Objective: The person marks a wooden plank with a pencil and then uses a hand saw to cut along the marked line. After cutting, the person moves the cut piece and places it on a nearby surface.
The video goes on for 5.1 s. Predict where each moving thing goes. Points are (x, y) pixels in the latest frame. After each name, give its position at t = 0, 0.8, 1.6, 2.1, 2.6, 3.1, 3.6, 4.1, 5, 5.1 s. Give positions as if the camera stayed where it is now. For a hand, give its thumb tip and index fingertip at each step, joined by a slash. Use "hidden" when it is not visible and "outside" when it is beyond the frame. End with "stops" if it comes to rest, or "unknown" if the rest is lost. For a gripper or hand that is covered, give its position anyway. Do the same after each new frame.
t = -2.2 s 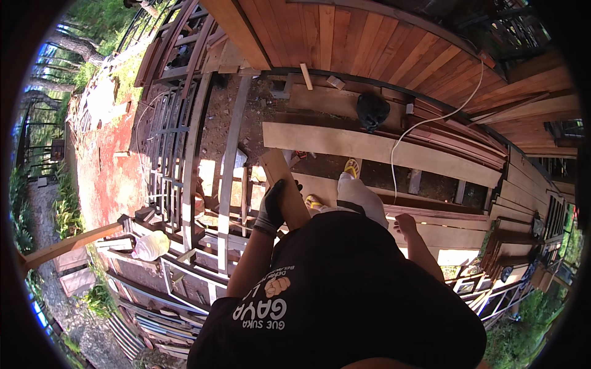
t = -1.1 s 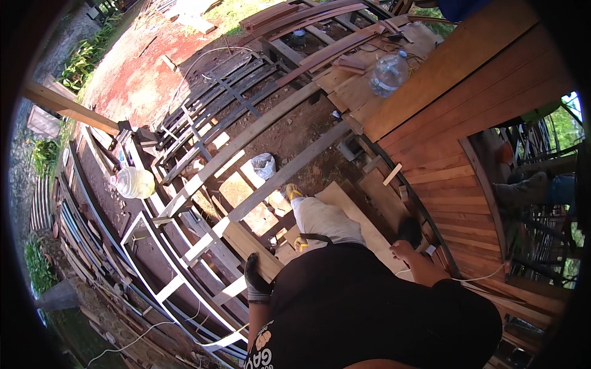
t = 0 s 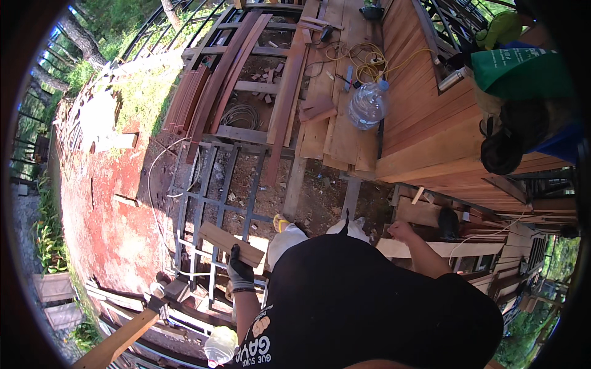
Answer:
short light wooden plank: (231, 244) (238, 118) (270, 60) (278, 36) (330, 44) (312, 44) (319, 49) (368, 130) (386, 196) (387, 196)
left hand: (237, 246)/(238, 241) (239, 120)/(240, 121) (269, 62)/(270, 65) (277, 41)/(277, 38) (324, 40)/(334, 53) (308, 38)/(318, 50) (319, 46)/(321, 54) (364, 133)/(366, 129) (385, 201)/(383, 194) (386, 202)/(384, 196)
right hand: (390, 227)/(392, 228) (378, 183)/(378, 186) (350, 178)/(351, 182) (348, 135)/(347, 139) (350, 199)/(346, 206) (347, 168)/(347, 170) (335, 157)/(335, 161) (319, 237)/(317, 239) (366, 313)/(360, 315) (360, 317)/(354, 318)

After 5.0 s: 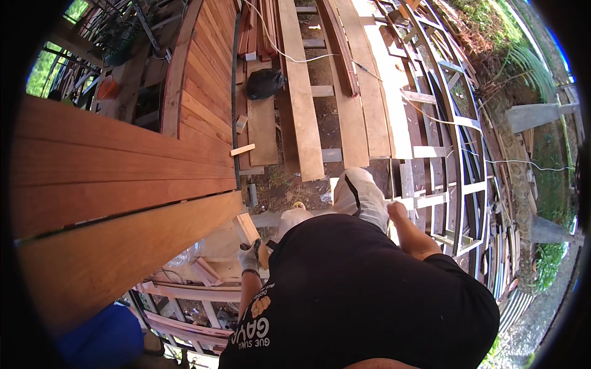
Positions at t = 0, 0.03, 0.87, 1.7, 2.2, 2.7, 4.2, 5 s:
short light wooden plank: (252, 242) (251, 240) (327, 159) (286, 128) (291, 125) (291, 123) (289, 129) (281, 111)
black plastic bag: (264, 84) (264, 84) (264, 84) (259, 85) (259, 92) (262, 85) (254, 98) (271, 84)
left hand: (257, 240)/(251, 246) (258, 238)/(253, 243) (335, 155)/(328, 159) (296, 129)/(284, 129) (299, 126)/(288, 127) (299, 123)/(287, 125) (300, 125)/(288, 131) (286, 110)/(280, 113)
right hand: (387, 205)/(390, 207) (392, 208)/(394, 210) (361, 71)/(359, 73) (266, 83)/(263, 82) (266, 95)/(262, 94) (252, 90)/(253, 91) (253, 95)/(251, 96) (270, 83)/(268, 84)

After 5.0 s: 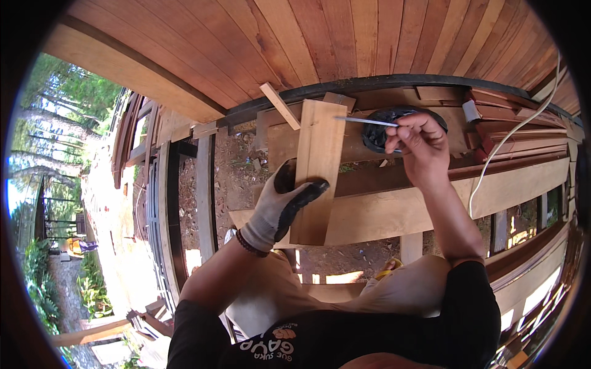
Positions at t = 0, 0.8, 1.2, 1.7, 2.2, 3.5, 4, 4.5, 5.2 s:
short light wooden plank: (317, 172) (332, 189) (328, 191) (328, 189) (293, 195) (297, 193) (286, 197) stops
long thin metal bit: (368, 122) (324, 166) (326, 148) (316, 166) hidden hidden hidden hidden hidden
left hand: (315, 186)/(314, 168) (337, 201)/(335, 181) (333, 195)/(331, 175) (331, 185)/(331, 172) (299, 192)/(299, 181) (298, 197)/(298, 186) (288, 197)/(292, 190) (293, 199)/(295, 188) (296, 202)/(296, 190)
right hand: (404, 129)/(399, 122) (369, 163)/(357, 148) (356, 174)/(356, 166) (359, 175)/(356, 170) (419, 137)/(422, 134) (417, 139)/(416, 138) (421, 136)/(422, 137) (418, 146)/(420, 145) (422, 147)/(422, 147)

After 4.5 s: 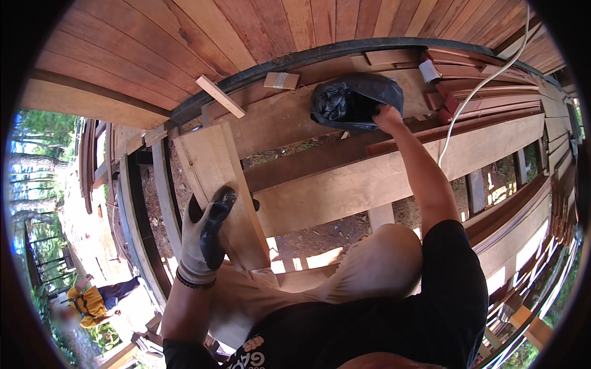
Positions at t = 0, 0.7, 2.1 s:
short light wooden plank: (223, 195) (221, 198) (274, 157)
left hand: (222, 198)/(228, 184) (225, 201)/(230, 186) (292, 162)/(284, 140)

